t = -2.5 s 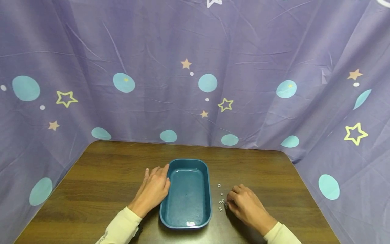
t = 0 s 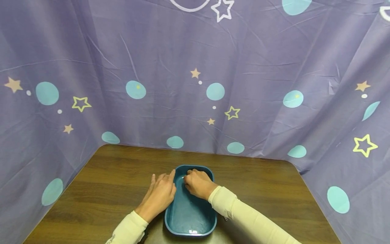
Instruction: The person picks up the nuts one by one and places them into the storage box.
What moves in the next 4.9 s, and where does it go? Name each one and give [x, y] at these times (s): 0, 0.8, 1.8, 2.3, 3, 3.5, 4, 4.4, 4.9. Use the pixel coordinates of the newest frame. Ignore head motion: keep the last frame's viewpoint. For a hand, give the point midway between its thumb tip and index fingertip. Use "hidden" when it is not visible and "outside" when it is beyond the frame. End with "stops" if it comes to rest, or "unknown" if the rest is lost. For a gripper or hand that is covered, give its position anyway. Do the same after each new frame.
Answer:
right hand: [183, 185] [198, 185] [228, 204] [228, 215] [227, 215] [230, 215] [230, 206] [221, 200] [203, 190]

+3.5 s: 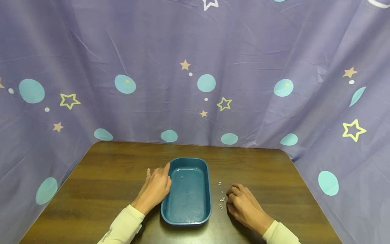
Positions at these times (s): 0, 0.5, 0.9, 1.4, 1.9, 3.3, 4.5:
right hand: [224, 204] [223, 196] [214, 191] [197, 182] [188, 180] [181, 183] [219, 190]

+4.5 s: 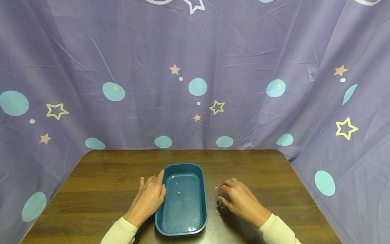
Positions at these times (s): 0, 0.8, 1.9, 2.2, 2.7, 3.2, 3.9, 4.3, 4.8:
right hand: [215, 196] [218, 208] [219, 205] [217, 201] [216, 197] [211, 196] [199, 195] [191, 194] [187, 191]

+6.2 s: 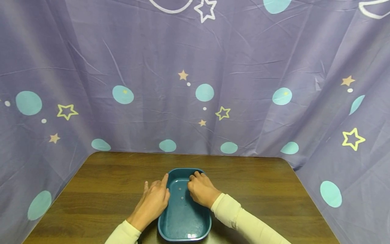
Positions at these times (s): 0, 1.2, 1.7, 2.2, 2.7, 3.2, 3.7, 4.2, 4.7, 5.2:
right hand: [187, 191] [212, 192] [220, 205] [219, 216] [218, 220] [219, 219] [219, 221] [219, 219] [217, 211] [206, 206]

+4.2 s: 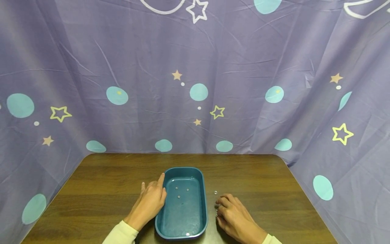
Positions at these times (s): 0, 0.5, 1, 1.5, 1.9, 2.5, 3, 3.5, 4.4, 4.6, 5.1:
right hand: [215, 217] [213, 208] [203, 204] [196, 204] [190, 204] [182, 206] [176, 207] [170, 210] [169, 211] [171, 209] [184, 204]

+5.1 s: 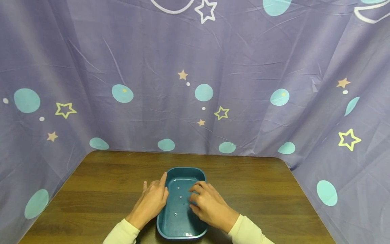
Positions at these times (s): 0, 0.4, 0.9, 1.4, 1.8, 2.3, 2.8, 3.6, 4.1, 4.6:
right hand: [186, 205] [198, 201] [212, 203] [216, 204] [216, 213] [214, 218] [214, 218] [214, 212] [211, 210] [207, 205]

